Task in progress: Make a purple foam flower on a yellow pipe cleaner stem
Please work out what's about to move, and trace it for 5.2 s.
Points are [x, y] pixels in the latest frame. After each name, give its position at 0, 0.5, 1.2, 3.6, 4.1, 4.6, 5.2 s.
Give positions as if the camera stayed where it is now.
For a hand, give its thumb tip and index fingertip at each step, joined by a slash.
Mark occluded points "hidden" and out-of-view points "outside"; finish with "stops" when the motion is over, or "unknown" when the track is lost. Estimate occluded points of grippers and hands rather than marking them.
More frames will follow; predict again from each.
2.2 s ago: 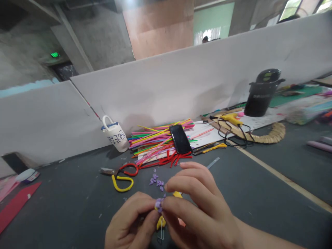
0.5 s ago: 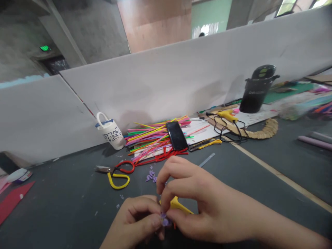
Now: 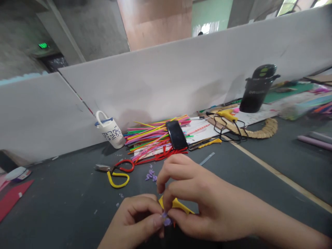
purple foam flower on yellow pipe cleaner stem: [166, 220] [167, 220] [162, 206] hidden [135, 172] [135, 178] [140, 177]
left hand: [165, 216]/[167, 230] [168, 214]/[168, 231] [162, 206]/[165, 215] unknown
right hand: [173, 206]/[168, 218] [172, 209]/[166, 221] [169, 186]/[161, 195] [176, 171]/[169, 175] [169, 180]/[163, 183] [134, 191]/[138, 174] [141, 186]/[142, 187]

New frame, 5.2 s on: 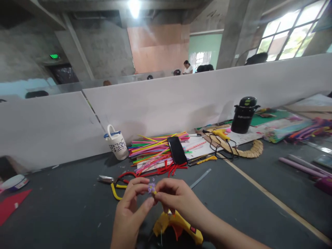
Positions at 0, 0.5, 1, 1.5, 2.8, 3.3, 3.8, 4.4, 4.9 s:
purple foam flower on yellow pipe cleaner stem: [152, 189] [153, 204] [152, 198] [155, 199] [156, 197] [156, 195] [145, 188] [134, 189] [147, 200]
yellow hot glue gun with orange trigger: [175, 220] [175, 220] [175, 220] [175, 220] [175, 220] [175, 220] [172, 213] [171, 201] [188, 189]
left hand: [151, 195]/[150, 192] [147, 208]/[153, 197] [155, 200]/[155, 205] [160, 201]/[158, 204] [158, 199]/[158, 209] [158, 203]/[161, 202] [145, 191]/[146, 190] [137, 192]/[139, 194] [149, 201]/[150, 205]
right hand: [154, 197]/[154, 198] [151, 209]/[154, 210] [152, 205]/[153, 208] [162, 197]/[162, 190] [162, 192]/[159, 189] [162, 198]/[158, 195] [176, 213]/[186, 218] [178, 210]/[178, 203] [183, 206]/[179, 206]

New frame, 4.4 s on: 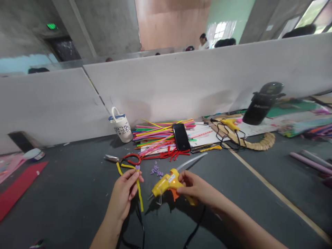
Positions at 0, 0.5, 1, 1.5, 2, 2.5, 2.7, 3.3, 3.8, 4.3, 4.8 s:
purple foam flower on yellow pipe cleaner stem: [137, 169] [149, 180] [149, 174] [152, 181] [152, 181] [152, 181] [152, 181] [151, 181] [137, 175] [130, 173] [134, 173]
yellow hot glue gun with orange trigger: [172, 183] [189, 174] [187, 180] [180, 186] [178, 186] [176, 184] [176, 183] [174, 183] [170, 182] [162, 188] [162, 188]
left hand: [140, 172]/[141, 174] [151, 181]/[152, 184] [153, 177]/[152, 184] [154, 183]/[153, 189] [153, 184]/[152, 190] [153, 184]/[152, 190] [153, 184]/[152, 190] [152, 183]/[151, 188] [139, 177]/[138, 181] [133, 175]/[132, 178] [136, 176]/[136, 181]
right hand: [177, 190]/[178, 184] [183, 189]/[179, 187] [177, 189]/[175, 189] [174, 196]/[182, 205] [172, 198]/[182, 207] [171, 197]/[182, 204] [171, 198]/[182, 204] [171, 197]/[183, 204] [173, 196]/[180, 208] [169, 181]/[171, 183] [149, 174]/[147, 168]

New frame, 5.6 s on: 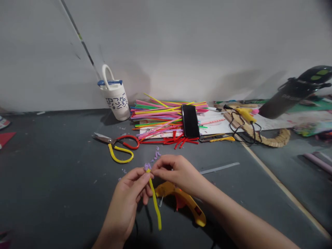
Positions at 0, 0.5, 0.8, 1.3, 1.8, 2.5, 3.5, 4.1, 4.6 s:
purple foam flower on yellow pipe cleaner stem: [148, 169] [147, 170] [149, 174] [149, 175] [150, 175] [150, 178] [151, 181] stops
left hand: [151, 172]/[152, 176] [148, 172]/[149, 179] [151, 179]/[149, 187] [153, 180]/[149, 189] [153, 180]/[150, 188] [153, 184]/[151, 187] [150, 185]/[153, 187] [154, 186]/[155, 188] [155, 183]/[155, 188]
right hand: [153, 172]/[154, 176] [156, 166]/[157, 171] [156, 170]/[156, 177] [155, 171]/[156, 177] [155, 171]/[156, 175] [159, 180]/[155, 178] [157, 184]/[162, 187] stops

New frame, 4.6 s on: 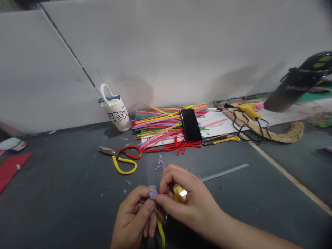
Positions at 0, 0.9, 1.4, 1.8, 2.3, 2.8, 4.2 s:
purple foam flower on yellow pipe cleaner stem: [153, 193] [151, 186] [151, 187] [153, 188] [153, 188] [153, 188] [131, 171]
left hand: [155, 195]/[157, 200] [155, 190]/[153, 197] [154, 190]/[154, 197] [158, 190]/[156, 200] [159, 191]/[155, 201] [158, 192]/[156, 202] [130, 173]/[132, 177]
right hand: [157, 194]/[163, 200] [158, 198]/[151, 198] [162, 192]/[155, 196] [160, 191]/[155, 189] [159, 192]/[155, 192] [159, 192]/[155, 192] [178, 187]/[183, 196]

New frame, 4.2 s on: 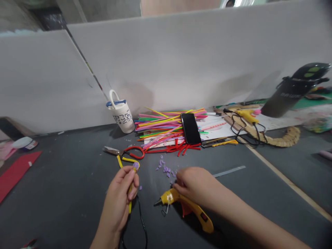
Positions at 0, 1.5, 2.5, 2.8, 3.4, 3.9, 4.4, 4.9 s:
purple foam flower on yellow pipe cleaner stem: [135, 168] [148, 179] [156, 180] [156, 182] [160, 184] [160, 183] [158, 182] [138, 173]
yellow hot glue gun with orange trigger: [182, 201] [191, 158] [181, 171] [181, 160] [177, 166] [177, 167] [180, 165] [182, 185]
left hand: [135, 170]/[136, 173] [146, 180]/[148, 187] [154, 180]/[157, 191] [156, 180]/[159, 192] [161, 183]/[163, 194] [161, 184]/[163, 196] [160, 184]/[161, 193] [141, 176]/[142, 182]
right hand: [178, 184]/[183, 193] [174, 178]/[171, 169] [167, 178]/[167, 174] [167, 179]/[165, 168] [162, 184]/[161, 171] [163, 184]/[162, 173] [167, 175]/[165, 169] [167, 193]/[171, 207]

